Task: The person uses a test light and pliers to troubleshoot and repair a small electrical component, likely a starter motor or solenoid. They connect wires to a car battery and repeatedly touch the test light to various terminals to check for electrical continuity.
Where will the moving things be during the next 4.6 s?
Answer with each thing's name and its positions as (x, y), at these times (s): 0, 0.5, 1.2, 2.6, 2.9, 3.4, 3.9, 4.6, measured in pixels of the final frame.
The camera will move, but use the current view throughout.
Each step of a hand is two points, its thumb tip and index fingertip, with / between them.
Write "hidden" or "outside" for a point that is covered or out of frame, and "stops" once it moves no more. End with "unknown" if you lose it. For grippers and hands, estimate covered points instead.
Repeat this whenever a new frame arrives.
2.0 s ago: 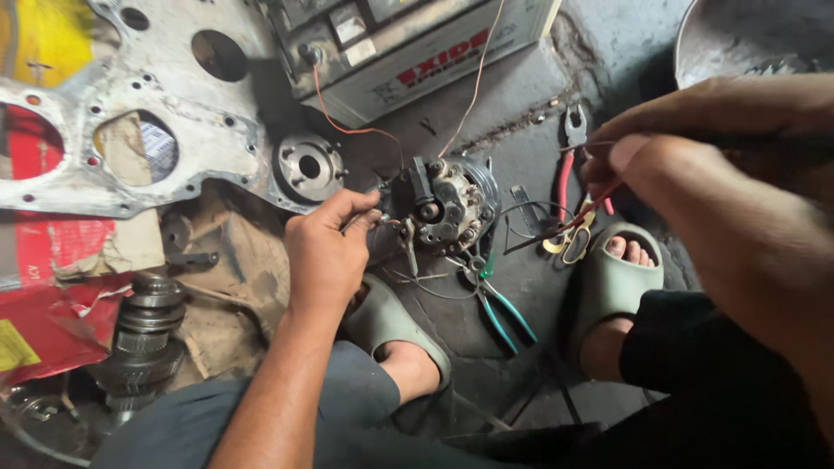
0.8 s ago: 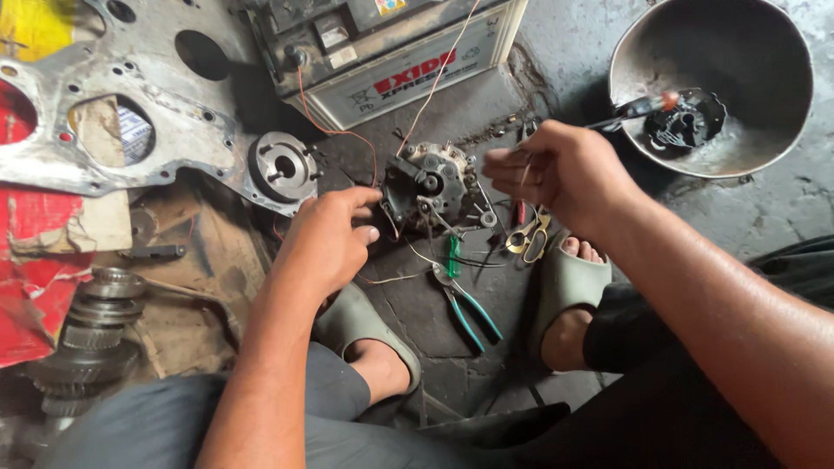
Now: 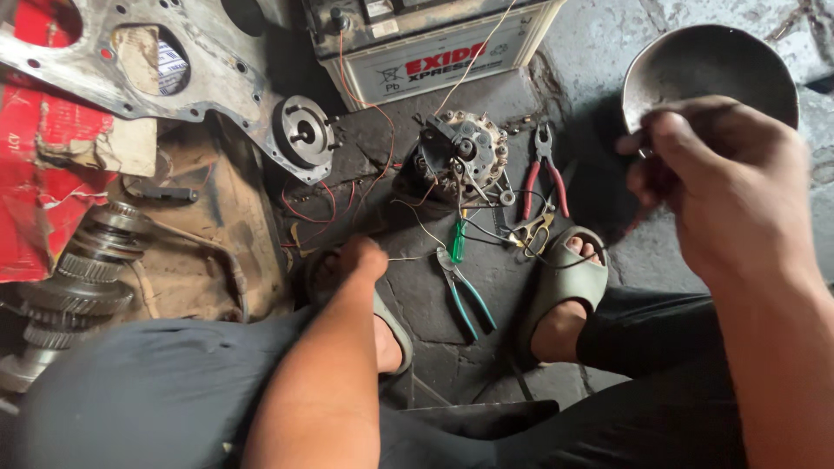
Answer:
test light with amber bulb and black lead: (709, 107) (783, 101) (811, 97) (579, 113) (539, 147) (521, 139) (527, 137) (529, 140)
short white wire: (401, 258) (418, 262) (437, 284) (414, 244) (408, 253) (407, 260) (411, 259) (399, 255)
left hand: (379, 248)/(374, 242) (432, 223)/(432, 225) (423, 220)/(425, 234) (372, 190)/(378, 194) (376, 185)/(383, 189) (383, 195)/(373, 187) (378, 199)/(374, 186) (378, 190)/(374, 183)
right hand: (666, 119)/(653, 126) (707, 110)/(680, 120) (701, 117)/(690, 122) (487, 161)/(481, 166) (449, 177)/(447, 183) (439, 173)/(437, 172) (446, 174)/(446, 173) (444, 181)/(445, 185)

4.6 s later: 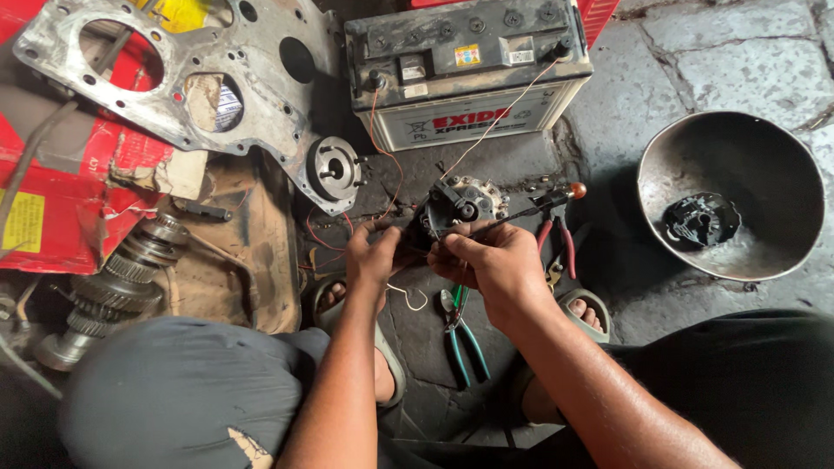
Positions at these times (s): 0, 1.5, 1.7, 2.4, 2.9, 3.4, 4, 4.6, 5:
test light with amber bulb and black lead: (534, 208) (544, 205) (544, 206) (566, 209) (589, 261) (543, 270) (533, 259) (538, 256) (541, 246)
left hand: (395, 229)/(393, 222) (398, 229)/(404, 228) (400, 228)/(404, 225) (405, 227)/(409, 222) (405, 224)/(409, 228) (402, 222)/(408, 223) stops
right hand: (451, 235)/(453, 239) (460, 239)/(457, 243) (462, 241)/(463, 244) (480, 246)/(480, 247) (495, 259)/(494, 256) (461, 253)/(451, 252) (446, 249)/(443, 249) (445, 250)/(448, 246) (449, 249)/(453, 246)

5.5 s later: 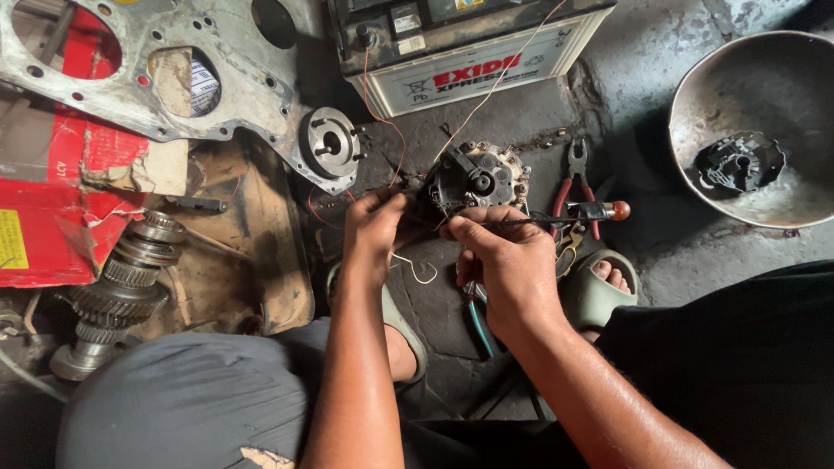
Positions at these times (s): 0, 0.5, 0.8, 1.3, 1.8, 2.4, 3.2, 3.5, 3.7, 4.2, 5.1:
test light with amber bulb and black lead: (571, 218) (572, 216) (570, 214) (569, 215) (572, 217) (574, 224) (579, 212) (577, 233) (632, 256) (715, 271) outside
short white wire: (410, 263) (411, 266) (408, 269) (403, 271) (399, 277) (414, 262) (416, 262) (419, 260) (429, 250) (418, 243) (441, 272)
left hand: (406, 189)/(413, 185) (398, 203)/(410, 192) (391, 205)/(407, 193) (399, 210)/(398, 197) (397, 208)/(397, 203) (406, 196)/(408, 188) (411, 189)/(413, 185) (400, 190)/(401, 190) (397, 188)/(399, 187) (373, 184)/(380, 183) (518, 265)/(514, 270)
right hand: (460, 221)/(462, 219) (461, 216)/(465, 213) (460, 213)/(466, 214) (460, 214)/(466, 213) (462, 214)/(468, 213) (464, 216)/(468, 214) (473, 210)/(474, 209) (473, 235)/(476, 234) (521, 246)/(523, 243) (600, 226)/(603, 225) outside/(828, 296)

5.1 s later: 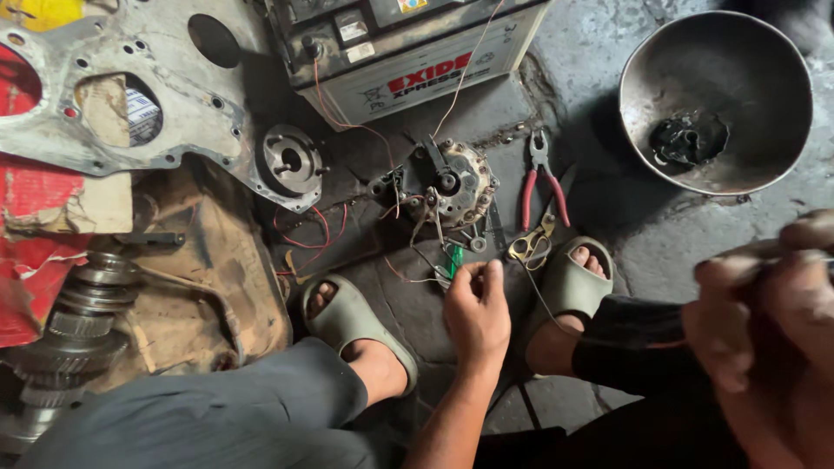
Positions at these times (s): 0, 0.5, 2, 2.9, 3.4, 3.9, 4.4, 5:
test light with amber bulb and black lead: (795, 254) (803, 246) hidden hidden hidden hidden (689, 259) (674, 284)
short white wire: (417, 279) (426, 276) (400, 327) (275, 344) (247, 230) (312, 232) (312, 246) (360, 255)
left hand: (492, 262)/(490, 267) (479, 255)/(480, 256) (296, 303)/(310, 289) (88, 245)/(182, 258) (186, 112)/(183, 113) (297, 156)/(286, 156) (324, 197)/(315, 193) (365, 229)/(381, 213)
right hand: (794, 256)/(786, 249) (713, 251)/(717, 230) (706, 260)/(703, 246) (795, 229)/(785, 224) (785, 225)/(772, 222) (688, 256)/(688, 251) (564, 303)/(566, 300) (537, 314)/(531, 312)

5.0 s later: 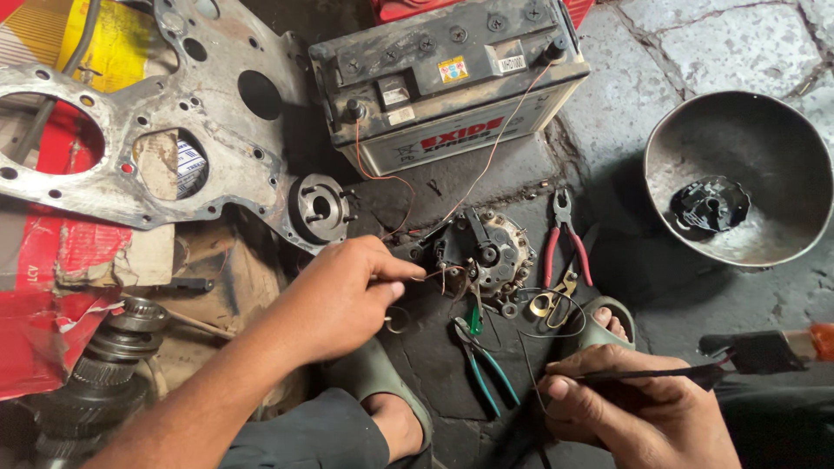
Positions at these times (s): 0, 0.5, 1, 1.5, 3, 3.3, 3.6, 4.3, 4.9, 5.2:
test light with amber bulb and black lead: (710, 369) (702, 371) (704, 371) (701, 364) (666, 257) (662, 253) (661, 255) (671, 268) (640, 284) (633, 301)
short white wire: (395, 317) (393, 316) (401, 329) (397, 333) (392, 322) (393, 327) (400, 324) (407, 327) stops
left hand: (401, 292)/(417, 275) (415, 292)/(409, 237) (417, 307)/(418, 242) (429, 295)/(424, 293) (421, 285)/(421, 284) (419, 283)/(423, 282) (428, 282)/(426, 285) (433, 277)/(422, 282) (425, 276)/(416, 281) (423, 276)/(415, 281)
right hand: (568, 386)/(561, 382) (564, 384)/(555, 376) (558, 381)/(554, 376) (553, 374)/(554, 369) (552, 279)/(547, 277) (554, 280)/(545, 276) (552, 284)/(543, 280) (556, 284)/(551, 277) (549, 275)/(551, 270) (548, 273)/(551, 270)

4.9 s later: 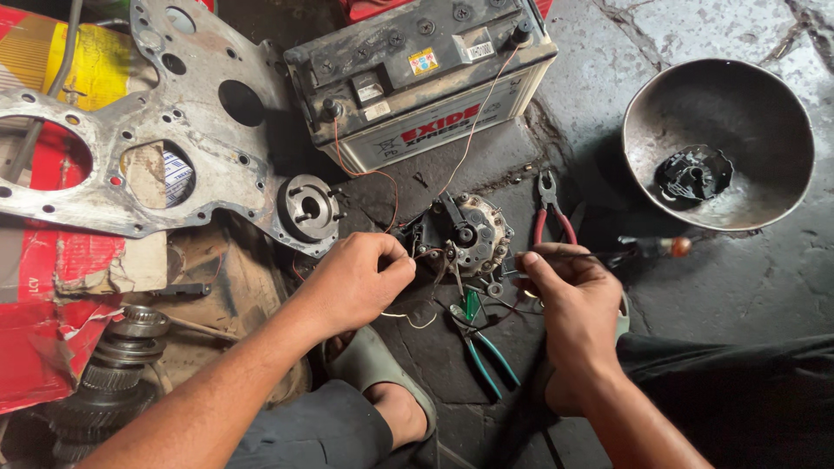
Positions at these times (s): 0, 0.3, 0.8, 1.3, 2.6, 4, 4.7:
test light with amber bulb and black lead: (619, 254) (615, 271) (615, 274) (617, 267) (602, 244) (619, 251) (614, 251)
right hand: (532, 253)/(534, 248) (531, 252)/(535, 248) (530, 251)/(533, 248) (531, 245)/(533, 242) (522, 219)/(525, 214) (534, 231)/(534, 230) (529, 232)/(531, 229)

